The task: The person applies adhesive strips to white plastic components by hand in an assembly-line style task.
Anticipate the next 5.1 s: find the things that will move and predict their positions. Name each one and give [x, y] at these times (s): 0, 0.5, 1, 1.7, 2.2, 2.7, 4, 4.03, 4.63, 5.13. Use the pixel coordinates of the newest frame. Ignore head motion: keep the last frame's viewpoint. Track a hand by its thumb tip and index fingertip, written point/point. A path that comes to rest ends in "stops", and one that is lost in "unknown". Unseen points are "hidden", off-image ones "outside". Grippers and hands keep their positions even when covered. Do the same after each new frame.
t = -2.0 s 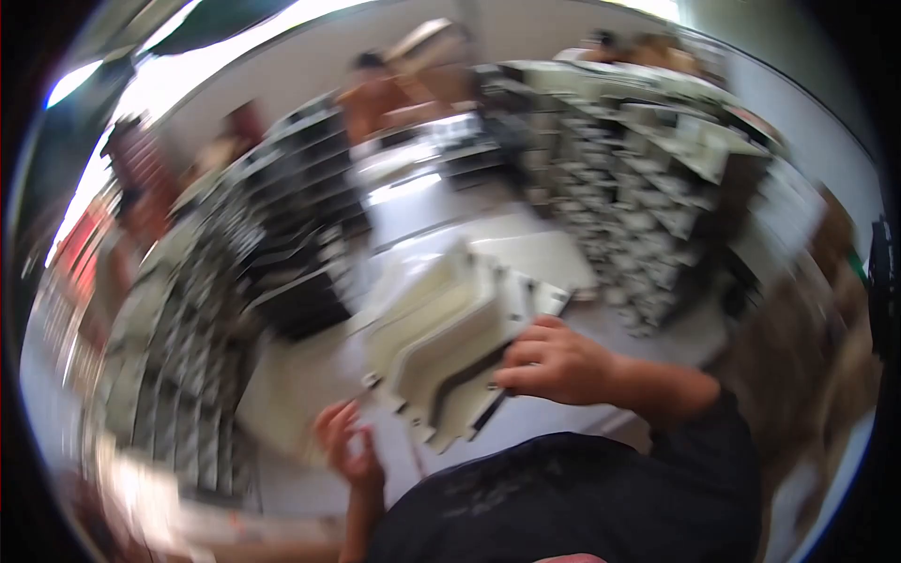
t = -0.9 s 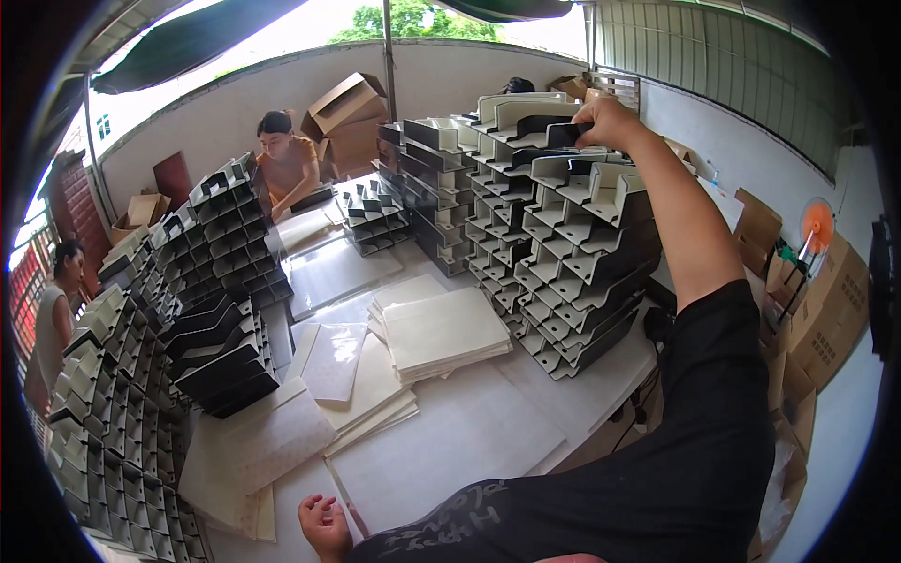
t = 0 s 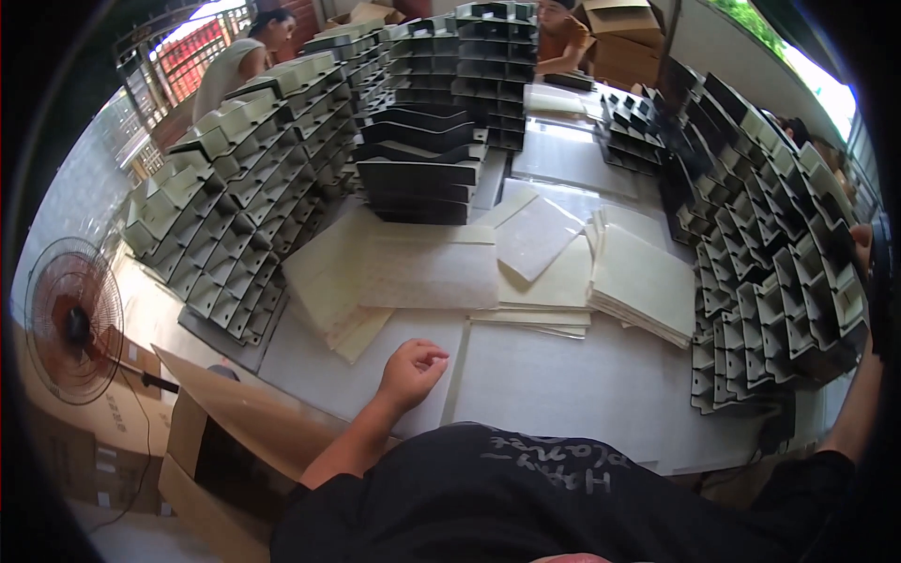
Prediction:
black ribbed plastic panel with cream lining: [418, 144] [415, 147] [440, 198] [308, 242] [301, 310] [311, 328] [494, 382] stops
black ribbed plastic panel with cream lining: hidden hidden [449, 253] [432, 248] [442, 233] [423, 155] [418, 166] stops
red-printed backing sheet with a cream strip: [429, 267] [429, 267] [429, 267] [429, 267] [429, 267] [429, 267] [431, 266] [433, 265] [442, 252] [506, 271]
cream adhesive sheet: [328, 270] [328, 270] [328, 270] [328, 270] [328, 270] [328, 270] [328, 270] [328, 270] [328, 270] [348, 269]
left hand: [442, 359]/[441, 354] [395, 179]/[392, 159] [416, 252]/[410, 236] [332, 328]/[306, 328] [337, 393]/[324, 390] [337, 410]/[326, 404] [387, 239]/[356, 241] [394, 235]/[360, 237] [377, 246]/[360, 224] [316, 282]/[296, 293]
right hand: [855, 241]/[856, 234] [776, 352]/[764, 337] [677, 384]/[682, 351] [503, 282]/[492, 276] [504, 289]/[492, 282] [445, 183]/[437, 173] [508, 277]/[513, 273] [502, 274]/[506, 269] [496, 228]/[502, 211] [511, 257]/[522, 221]

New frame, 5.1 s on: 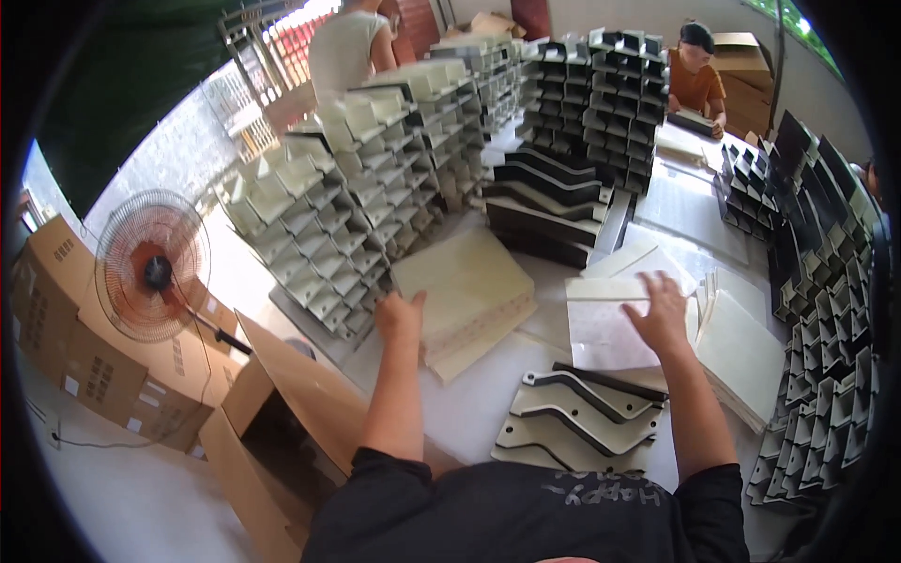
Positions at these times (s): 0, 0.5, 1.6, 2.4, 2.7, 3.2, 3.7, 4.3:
red-printed backing sheet with a cream strip: [617, 322] [640, 321] stops
cream adhesive sheet: [459, 286] [456, 284] [443, 291] [442, 289] [440, 290] [461, 292] stops
cream adhesive strip: hidden [473, 303] [450, 314] [476, 304] [458, 305] [729, 243] [666, 305] [615, 370]
left hand: [425, 293]/[401, 298] [433, 305]/[410, 293] [408, 343]/[404, 325] [413, 342]/[407, 332] [406, 342]/[399, 315] [424, 333]/[420, 306] [630, 338]/[634, 310] [546, 352]/[545, 341]
right hand: [625, 309]/[642, 273] [519, 305]/[524, 278] [491, 299]/[488, 281] [422, 340]/[432, 339] [471, 287]/[470, 293] [762, 237]/[751, 238] [723, 308]/[726, 302] [677, 397]/[682, 390]

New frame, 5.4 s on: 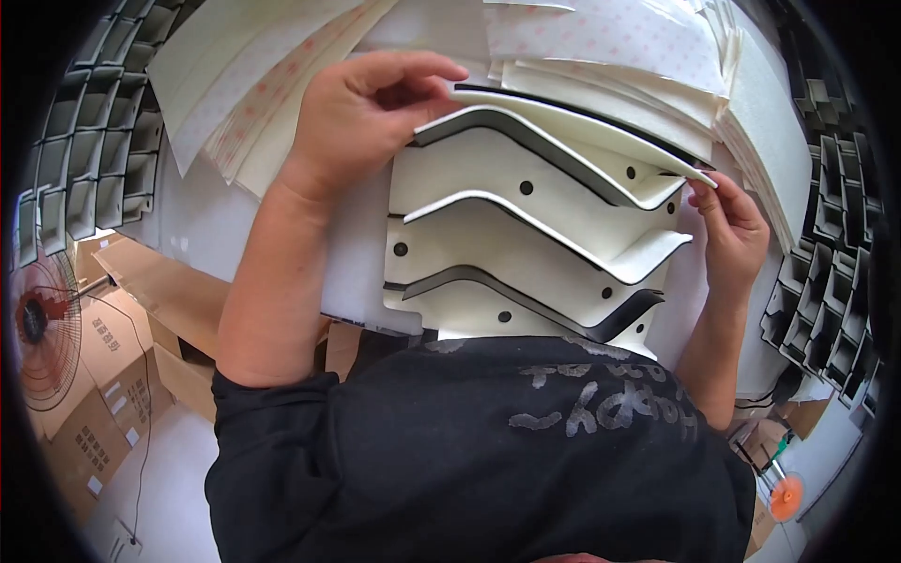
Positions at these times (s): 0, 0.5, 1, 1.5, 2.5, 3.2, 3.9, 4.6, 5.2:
red-printed backing sheet with a cream strip: [605, 34] [605, 34] [605, 34] [605, 34] [605, 34] [605, 34] [605, 34] hidden [758, 127]
cream adhesive strip: [584, 129] [593, 121] [603, 121] [570, 131] [659, 148] [588, 131] [580, 120] [596, 123] [596, 123]
left hand: [448, 108]/[459, 73] [462, 97]/[464, 76] [468, 93]/[477, 73] [385, 78]/[425, 59] [634, 144]/[620, 124] [449, 89]/[495, 51] [446, 105]/[466, 85] unknown
right hand: [701, 186]/[702, 168] [709, 186]/[710, 168] [718, 189]/[717, 174] [694, 182]/[692, 165] [693, 163]/[691, 146] [692, 165]/[668, 118] [667, 170]/[661, 144] unknown

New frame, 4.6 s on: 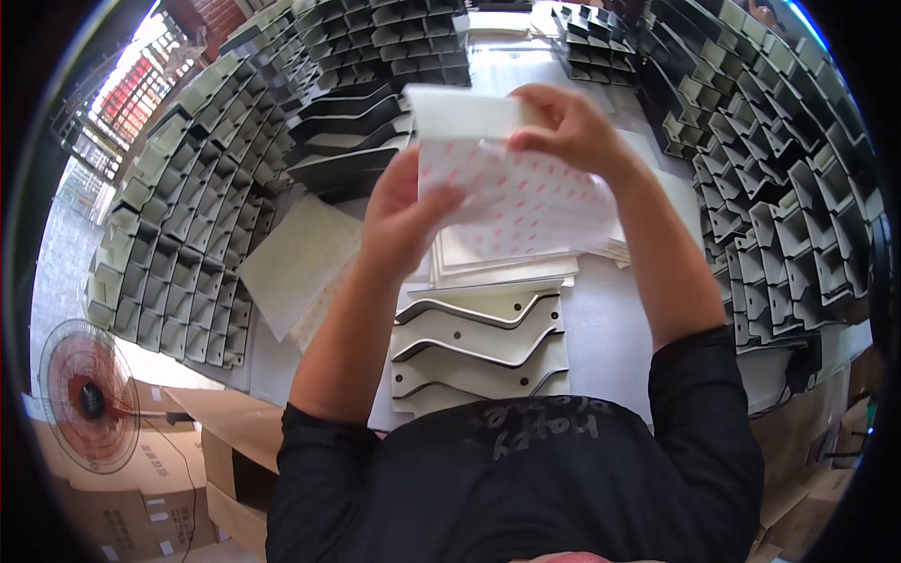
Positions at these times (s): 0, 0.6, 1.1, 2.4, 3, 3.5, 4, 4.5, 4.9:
red-printed backing sheet with a cream strip: [507, 172] [619, 214] [640, 184] stops
glossy red-printed backing sheet: [496, 169] [504, 183] [484, 245] [286, 530] hidden hidden hidden hidden hidden
long cream adhesive strip: [466, 156] [471, 160] [492, 145] hidden [456, 298] [437, 303] [457, 330] [465, 327] [451, 338]
left hand: [440, 178]/[449, 156] [458, 192]/[430, 192] [405, 193]/[407, 176] [258, 536]/[259, 535] [410, 314]/[400, 277] [376, 324]/[370, 310] [407, 336]/[396, 313] [409, 327]/[395, 319] [397, 338]/[388, 322]
right hand: [510, 143]/[521, 100] [608, 211]/[617, 187] [434, 192]/[424, 174] unknown

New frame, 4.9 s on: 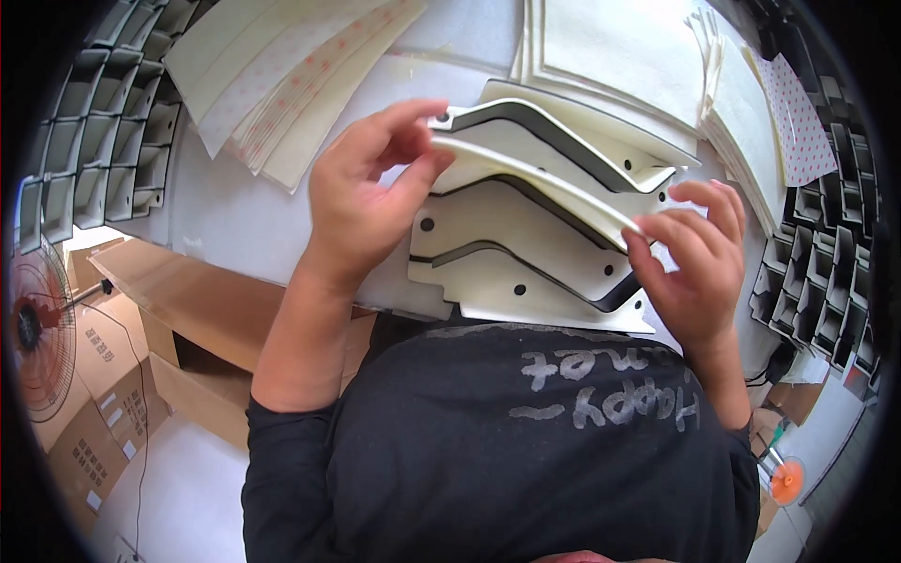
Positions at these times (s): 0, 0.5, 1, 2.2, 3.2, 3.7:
long cream adhesive strip: [535, 177] [552, 199] [544, 256] [655, 188] [548, 160] [554, 153]
left hand: [450, 156]/[443, 124] [324, 165]/[299, 56] unknown
right hand: [640, 225]/[650, 213] [661, 281]/[667, 291] [583, 418]/[640, 393] [718, 224]/[725, 208] [604, 198]/[616, 210] [609, 193]/[621, 196]

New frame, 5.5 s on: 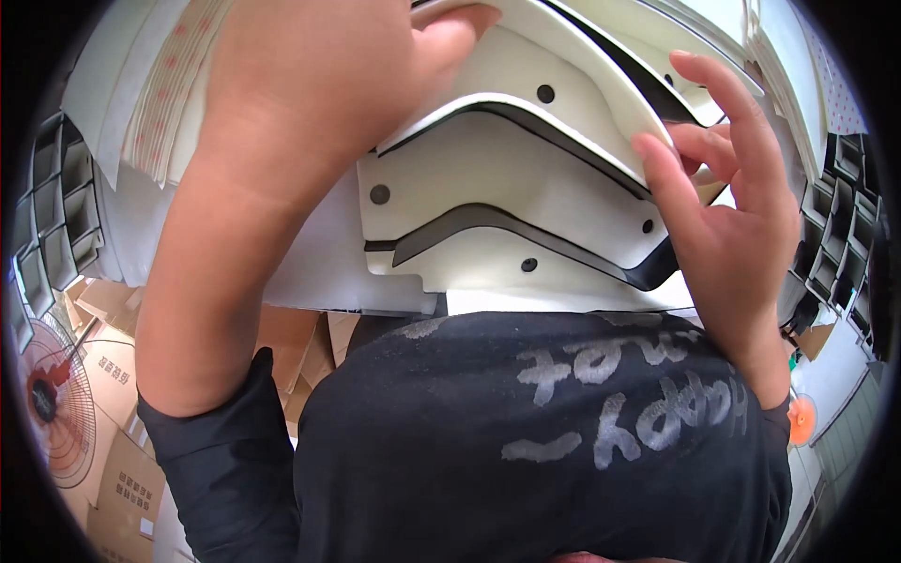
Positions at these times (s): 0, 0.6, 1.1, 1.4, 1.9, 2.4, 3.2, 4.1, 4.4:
black ribbed plastic panel with cream lining: [524, 158] [524, 158] [524, 158] [582, 163] [589, 165] [606, 161] [631, 179] [616, 193] [616, 193]
cream adhesive strip: [662, 35] [662, 35] [662, 35] [660, 38] [633, 30] [655, 34] [668, 51] [666, 38] [666, 38]
long cream adhesive strip: [598, 73] [643, 90] [655, 112] [674, 120] [674, 106] [694, 118] [687, 116] [490, 58] [501, 39]
left hand: [481, 10]/[440, 14] [538, 22]/[533, 16] [675, 101]/[674, 77] [649, 127]/[645, 101] [678, 138]/[653, 105] [654, 135]/[689, 113] [665, 134]/[696, 114] [637, 110]/[620, 99] [638, 101]/[621, 93]
right hand: [662, 141]/[689, 66] [693, 154]/[733, 152] [704, 144]/[732, 121] [711, 133]/[711, 124] [708, 117]/[699, 96] [712, 125]/[707, 105] [704, 110]/[690, 98] [667, 101]/[655, 84] [665, 91]/[648, 74]

